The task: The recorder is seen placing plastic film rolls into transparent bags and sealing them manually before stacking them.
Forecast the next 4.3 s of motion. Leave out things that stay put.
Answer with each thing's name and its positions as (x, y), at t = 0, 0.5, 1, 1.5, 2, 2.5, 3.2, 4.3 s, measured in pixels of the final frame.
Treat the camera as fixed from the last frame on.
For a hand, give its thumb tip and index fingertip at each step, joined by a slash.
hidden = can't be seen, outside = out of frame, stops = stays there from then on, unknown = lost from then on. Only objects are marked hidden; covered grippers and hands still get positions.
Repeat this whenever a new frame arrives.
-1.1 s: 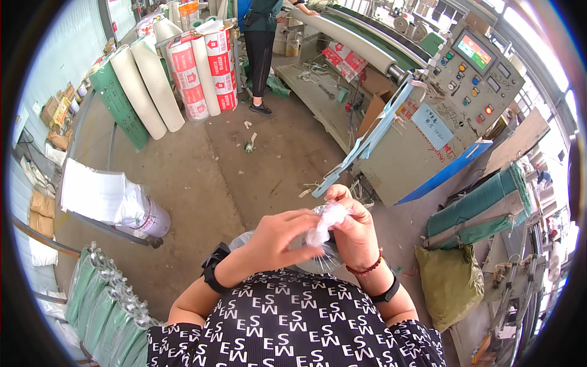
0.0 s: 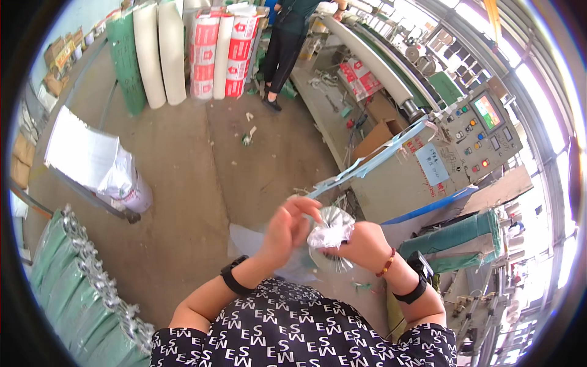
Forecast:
green film roll in clear bag: (330, 246) (288, 249) (244, 255) (130, 319) (110, 357) (110, 357) (110, 357) hidden
long empty clear plastic bag: (252, 246) (252, 246) (252, 246) (252, 246) (202, 326) (167, 304) (141, 231) (148, 202)
left hand: (284, 205)/(313, 210) (259, 279)/(273, 277) (218, 307)/(221, 289) outside outside (132, 341)/(132, 334) (106, 235)/(101, 236) (94, 165)/(92, 168)
right hand: (324, 249)/(340, 243) (364, 252)/(345, 224) (402, 273)/(386, 259) (257, 344)/(245, 337) outside (159, 323)/(159, 317) (120, 226)/(125, 224) (133, 183)/(129, 186)

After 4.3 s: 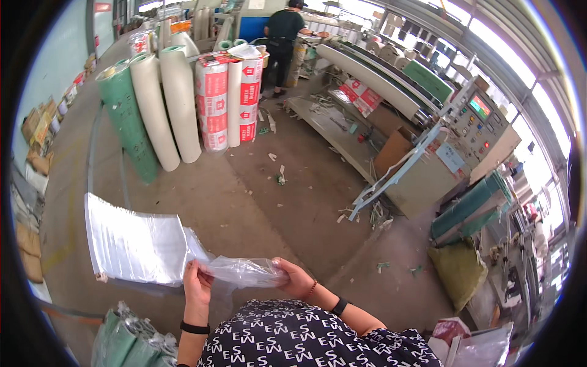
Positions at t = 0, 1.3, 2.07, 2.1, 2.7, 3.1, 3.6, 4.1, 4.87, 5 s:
long empty clear plastic bag: (242, 272) (273, 352) (273, 352) (273, 352) (273, 352) outside (303, 343) (316, 346) (371, 354) (380, 365)
left hand: (196, 259)/(196, 264) outside outside outside outside outside outside outside/(378, 366) (423, 345)/(420, 348) (437, 362)/(434, 366)
right hand: (276, 262)/(274, 266) outside outside outside outside outside (312, 366)/(313, 364) (356, 349)/(352, 348) outside outside

